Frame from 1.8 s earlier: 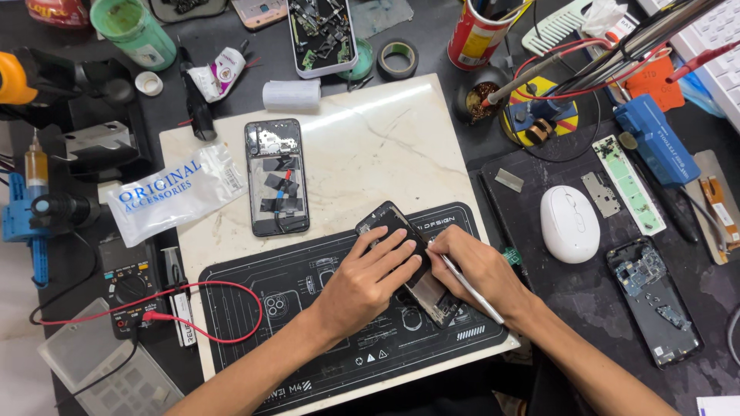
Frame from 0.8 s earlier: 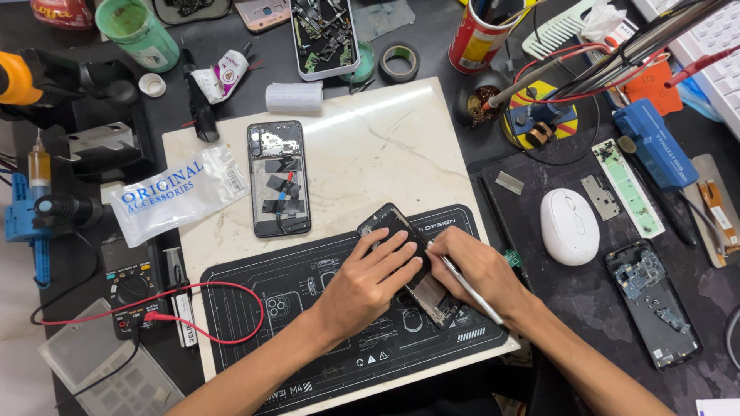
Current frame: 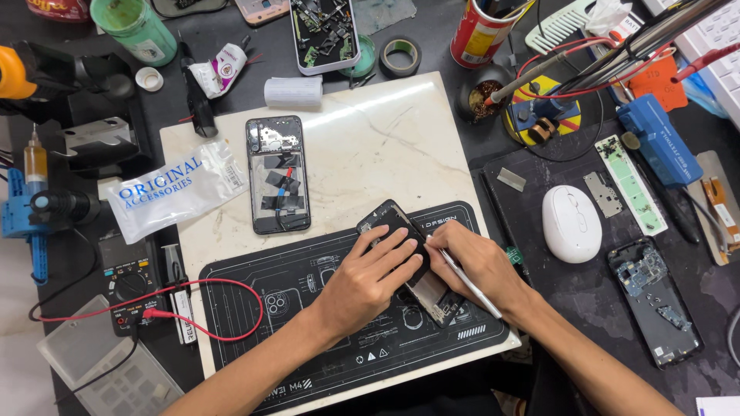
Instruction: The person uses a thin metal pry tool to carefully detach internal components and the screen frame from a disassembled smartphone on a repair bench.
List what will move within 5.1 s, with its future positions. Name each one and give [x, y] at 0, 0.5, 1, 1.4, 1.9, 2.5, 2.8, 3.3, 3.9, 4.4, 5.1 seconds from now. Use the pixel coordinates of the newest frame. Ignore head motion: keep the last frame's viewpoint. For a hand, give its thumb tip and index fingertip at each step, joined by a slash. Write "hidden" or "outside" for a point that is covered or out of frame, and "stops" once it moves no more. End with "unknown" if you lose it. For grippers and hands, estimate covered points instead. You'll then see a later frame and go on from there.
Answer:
black smartphone screen frame: [417, 263] [414, 265] [415, 264] [414, 263] [413, 265] [423, 277] stops

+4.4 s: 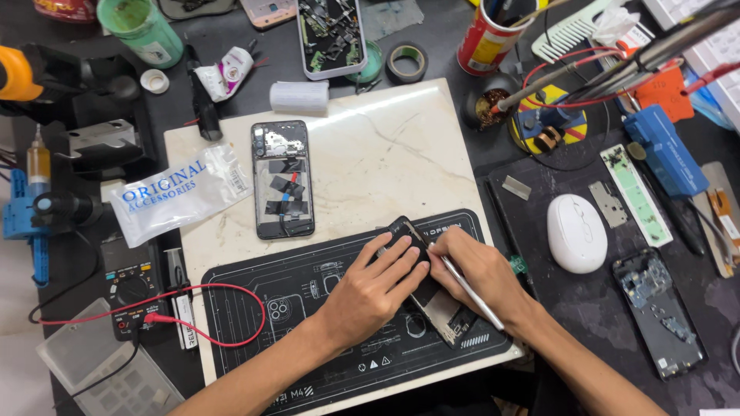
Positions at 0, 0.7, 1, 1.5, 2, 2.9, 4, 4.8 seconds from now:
thin silver metal pry tool: [466, 287] [466, 287] [465, 285] [463, 283] [484, 301] [474, 302] [464, 292] [469, 297]
right hand: [430, 264]/[440, 256] [430, 260]/[442, 253] [428, 258]/[441, 251] [427, 258]/[441, 252] [442, 276]/[451, 270] [439, 276]/[450, 270] [430, 270]/[439, 263] [433, 272]/[442, 266]

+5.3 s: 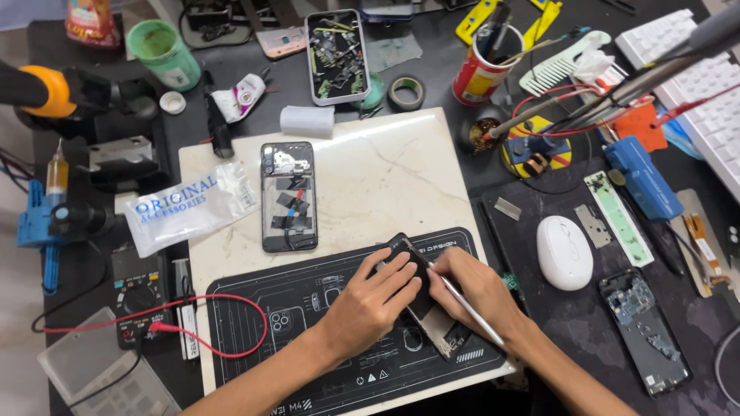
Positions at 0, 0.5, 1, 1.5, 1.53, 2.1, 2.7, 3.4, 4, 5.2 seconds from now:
thin silver metal pry tool: [466, 305] [458, 296] [464, 305] [460, 298] [462, 302] [479, 323] [468, 310] [453, 291] [454, 286] [457, 282]
right hand: [430, 281]/[438, 274] [425, 275]/[435, 269] [427, 279]/[440, 273] [425, 276]/[437, 270] [427, 277]/[440, 272] [442, 293]/[455, 289] [434, 287]/[444, 279] [421, 270]/[431, 262] stops

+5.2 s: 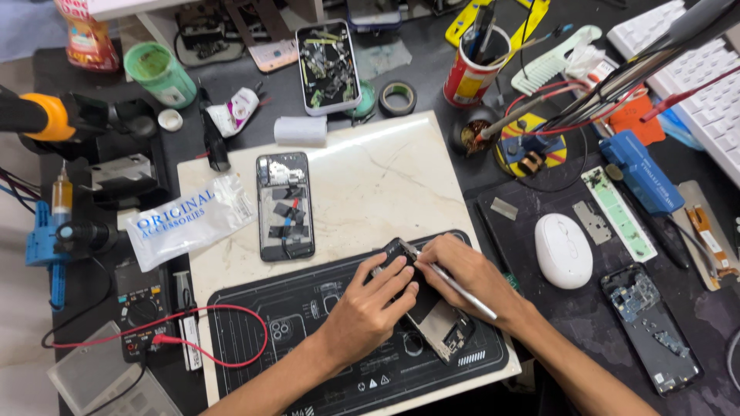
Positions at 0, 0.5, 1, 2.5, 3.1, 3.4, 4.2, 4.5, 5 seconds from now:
black smartphone screen frame: [423, 299] [426, 299] [424, 297] [440, 298] [444, 270] [428, 268] [418, 278] [424, 283] [425, 292]
thin silver metal pry tool: [454, 284] [477, 300] [487, 318] [502, 281] [505, 274] [492, 271] [472, 250] [471, 241] [462, 245]
left hand: [399, 296]/[412, 290] [396, 300]/[413, 287] [397, 296]/[413, 285] [400, 282]/[420, 280] [400, 258]/[424, 228] [410, 268]/[409, 236] [423, 289]/[420, 250] [429, 294]/[425, 251] [428, 301]/[429, 254]
right hand: [420, 272]/[425, 262] [444, 281]/[445, 268] [452, 297]/[457, 285] [479, 256]/[461, 261] [465, 258]/[446, 254] [450, 256]/[436, 249] [432, 242]/[436, 244] [431, 232]/[436, 226] [439, 233]/[444, 228]

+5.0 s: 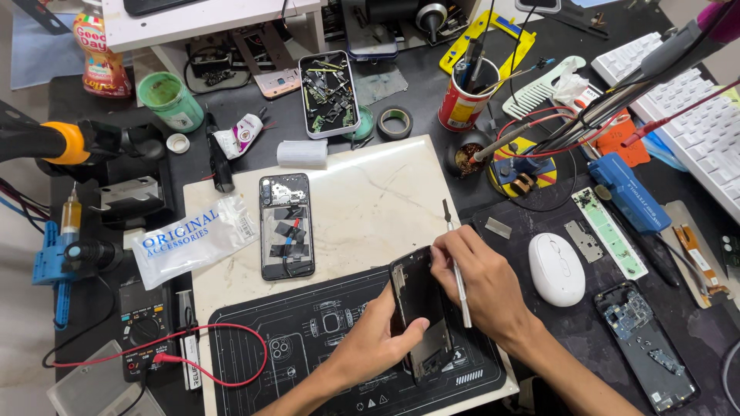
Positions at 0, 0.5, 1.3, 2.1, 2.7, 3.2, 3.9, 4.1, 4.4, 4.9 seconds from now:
thin silver metal pry tool: [457, 267] [457, 271] [476, 270] [459, 324] [459, 298] [457, 281] [461, 277] [459, 276] stops
left hand: [424, 324]/[424, 276] [426, 327]/[426, 280] [416, 306]/[413, 278] [409, 299]/[374, 241] [410, 304]/[383, 248] [420, 308]/[394, 244] stops
right hand: [434, 255]/[439, 250] [435, 262]/[440, 255] [445, 261]/[444, 265] [430, 300]/[437, 292] [440, 278]/[439, 267] [425, 268]/[429, 269] [441, 256]/[442, 252] [440, 257]/[440, 247] [433, 262]/[432, 256] [429, 267]/[428, 257]

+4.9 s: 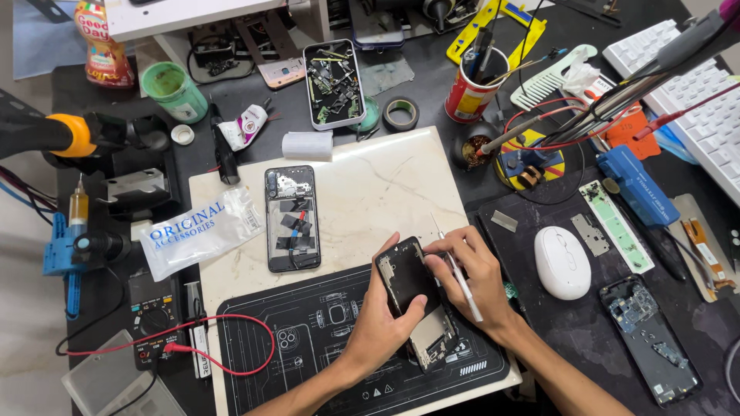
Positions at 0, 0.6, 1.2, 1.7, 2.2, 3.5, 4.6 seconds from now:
black smartphone screen frame: [417, 304] [413, 302] [420, 311] [419, 310] [420, 313] [423, 315] [417, 320]
thin silver metal pry tool: [458, 272] [454, 273] [456, 275] [467, 288] [458, 309] [457, 304] [468, 311]
left hand: [422, 299]/[395, 235] [414, 285]/[394, 237] [414, 288]/[400, 246] [411, 287]/[396, 252] [411, 289]/[397, 253] [410, 291]/[399, 252] [408, 293]/[397, 257]
right hand: [432, 258]/[431, 248] [433, 256]/[434, 238] [434, 258]/[435, 241] [440, 275]/[440, 263] [427, 290]/[435, 280] [428, 290]/[432, 278] [431, 285]/[439, 278]

